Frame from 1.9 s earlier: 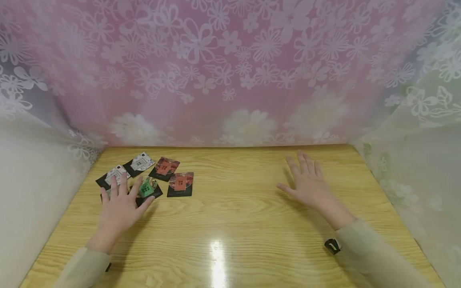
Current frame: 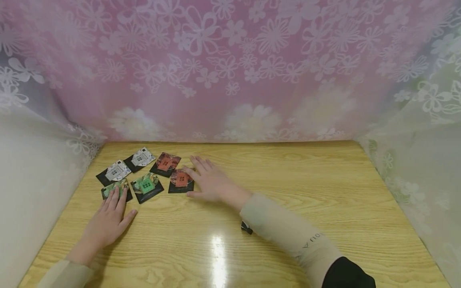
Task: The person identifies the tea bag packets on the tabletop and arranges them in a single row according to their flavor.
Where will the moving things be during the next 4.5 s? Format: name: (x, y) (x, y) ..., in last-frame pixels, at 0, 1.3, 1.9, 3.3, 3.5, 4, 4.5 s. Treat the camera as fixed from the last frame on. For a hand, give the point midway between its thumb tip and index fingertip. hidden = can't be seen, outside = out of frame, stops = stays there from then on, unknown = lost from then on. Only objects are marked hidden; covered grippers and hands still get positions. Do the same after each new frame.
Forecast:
red and black tea packet: (181, 181) (203, 177) (238, 174) (311, 172) (313, 172) (312, 172) (320, 170)
right hand: (189, 178) (200, 194) (236, 191) (308, 188) (310, 188) (303, 184) (310, 181)

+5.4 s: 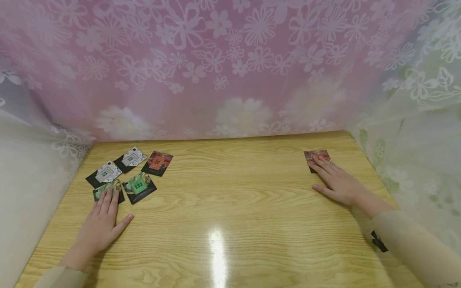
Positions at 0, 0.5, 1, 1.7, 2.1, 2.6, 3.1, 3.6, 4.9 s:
red and black tea packet: (157, 164) (157, 164) (157, 164) (157, 164) (157, 164) (157, 164) (157, 164) (157, 163) (213, 165)
right hand: (315, 174) (314, 173) (296, 167) (251, 158) (223, 158) (191, 162) (169, 169) (162, 180) (225, 186)

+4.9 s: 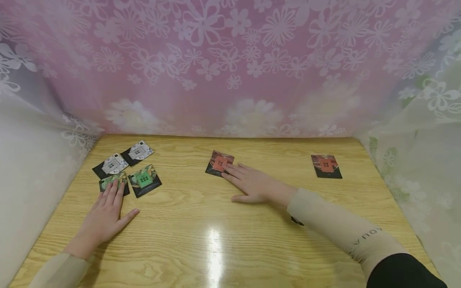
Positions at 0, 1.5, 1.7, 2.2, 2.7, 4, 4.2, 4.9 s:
red and black tea packet: (220, 164) (276, 169) (276, 169) (277, 168) (282, 166) (292, 165) stops
right hand: (231, 186) (283, 184) (277, 181) (270, 180) (278, 178) (290, 177) unknown

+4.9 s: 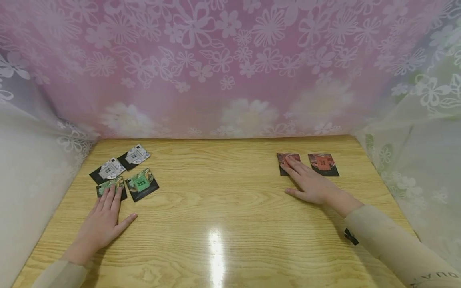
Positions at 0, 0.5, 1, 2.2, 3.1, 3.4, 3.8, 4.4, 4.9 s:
green and black tea packet: (142, 185) (142, 185) (142, 185) (142, 185) (142, 185) (141, 184) (142, 185) (166, 176) (193, 170)
right hand: (287, 177) (278, 174) (255, 171) (189, 168) (155, 192) (148, 199) (146, 202) (169, 195) unknown

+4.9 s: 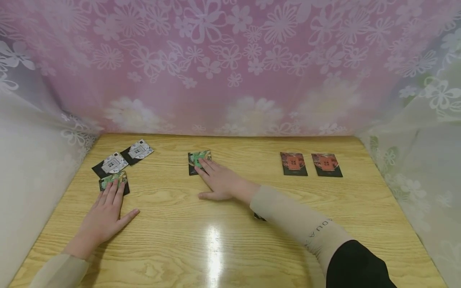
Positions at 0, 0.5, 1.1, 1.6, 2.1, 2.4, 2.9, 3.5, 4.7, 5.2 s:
green and black tea packet: (197, 167) (223, 161) (242, 163) (254, 164) (262, 164) stops
green and black tea packet: (114, 185) (114, 185) (114, 185) (114, 185) (114, 185) (114, 185) (120, 184) (128, 184) (186, 167) (207, 165)

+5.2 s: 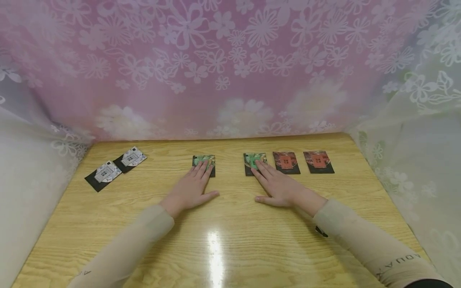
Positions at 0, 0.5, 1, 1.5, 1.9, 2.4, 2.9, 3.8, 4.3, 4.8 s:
green and black tea packet: (201, 168) (221, 166) (226, 164) stops

